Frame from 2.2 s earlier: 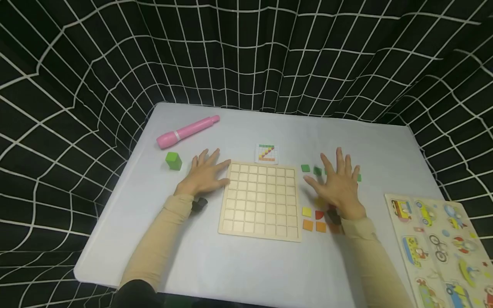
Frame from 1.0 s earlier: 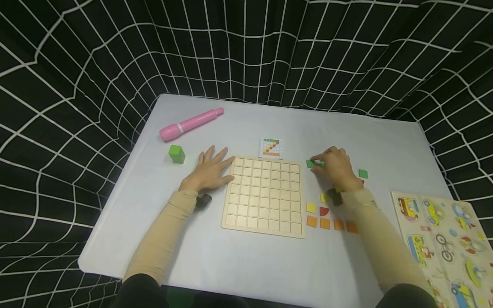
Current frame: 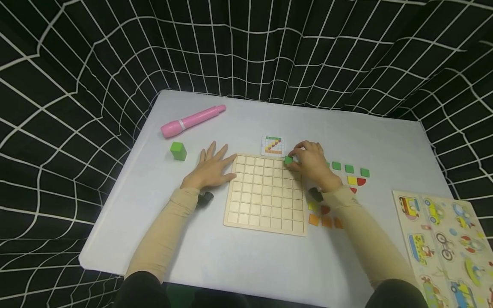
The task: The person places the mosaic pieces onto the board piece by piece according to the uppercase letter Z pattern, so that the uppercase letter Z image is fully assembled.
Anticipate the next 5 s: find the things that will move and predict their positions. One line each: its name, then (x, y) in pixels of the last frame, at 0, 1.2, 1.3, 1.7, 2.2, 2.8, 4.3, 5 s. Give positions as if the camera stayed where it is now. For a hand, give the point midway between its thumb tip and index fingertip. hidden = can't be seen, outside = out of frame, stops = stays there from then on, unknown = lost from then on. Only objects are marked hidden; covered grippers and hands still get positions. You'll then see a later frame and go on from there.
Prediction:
green square tile: (288, 160) (250, 160) stops
green square tile: (327, 165) (327, 165) (327, 165) (327, 165) (326, 165) (325, 165) (260, 161) (260, 162)
right hand: (294, 162) (255, 162) (256, 160) (277, 154) (316, 159) (330, 166) (265, 162) (273, 160)

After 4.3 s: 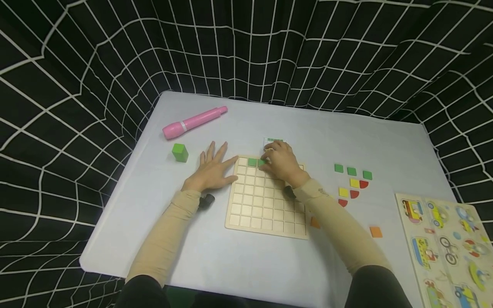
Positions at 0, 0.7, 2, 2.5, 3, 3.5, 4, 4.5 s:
green square tile: (338, 168) (338, 168) (339, 168) (333, 162) (299, 159) (277, 161) (270, 164) (270, 165)
right hand: (267, 164) (275, 162) (345, 170) (340, 163) (305, 160) (283, 163) (276, 166) (277, 167)

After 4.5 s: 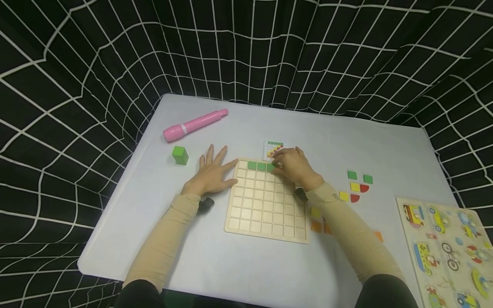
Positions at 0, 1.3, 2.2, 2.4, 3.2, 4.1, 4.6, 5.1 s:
green square tile: (352, 175) hidden (352, 174) (352, 174) (352, 174) (317, 163) (293, 165) (281, 167)
right hand: (277, 170) (337, 167) (357, 175) (357, 176) (356, 177) (322, 165) (297, 167) (285, 169)

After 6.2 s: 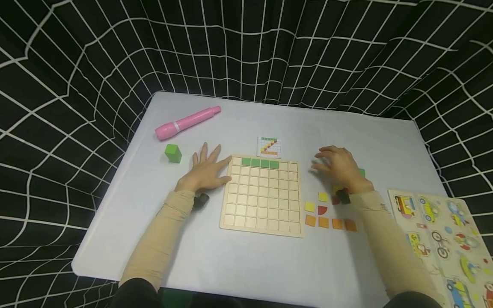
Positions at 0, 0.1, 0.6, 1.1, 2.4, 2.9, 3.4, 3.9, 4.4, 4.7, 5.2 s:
green square tile: (362, 172) (362, 172) (362, 172) (359, 172) (335, 162) (300, 163) (285, 165) stops
right hand: (319, 162) (328, 162) (359, 172) (368, 175) (342, 163) (307, 164) (289, 166) (288, 166) (299, 164) (320, 167) (354, 175)

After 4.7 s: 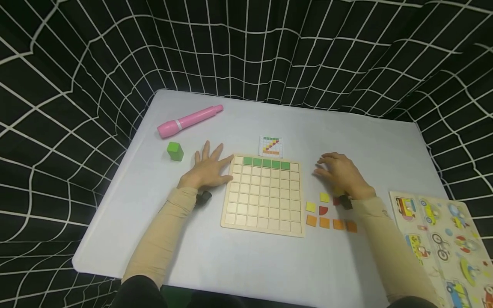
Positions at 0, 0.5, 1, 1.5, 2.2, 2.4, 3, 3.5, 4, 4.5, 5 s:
red quarter-circle tile: (358, 182) (358, 182) (358, 182) (360, 179) (304, 169) (294, 172) (285, 174) stops
right hand: (322, 168) (355, 176) (362, 185) (362, 182) (308, 171) (297, 175) (287, 177) (287, 177) (300, 173) (328, 172) (356, 181)

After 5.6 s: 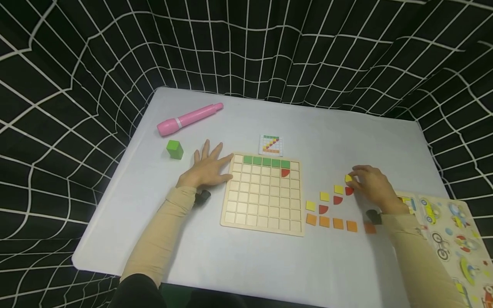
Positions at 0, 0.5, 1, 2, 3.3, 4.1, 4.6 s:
yellow square tile: (348, 179) (329, 171) (294, 170) (275, 170) stops
right hand: (354, 181) (335, 171) (300, 172) (281, 172) (340, 179) (352, 193) (348, 188)

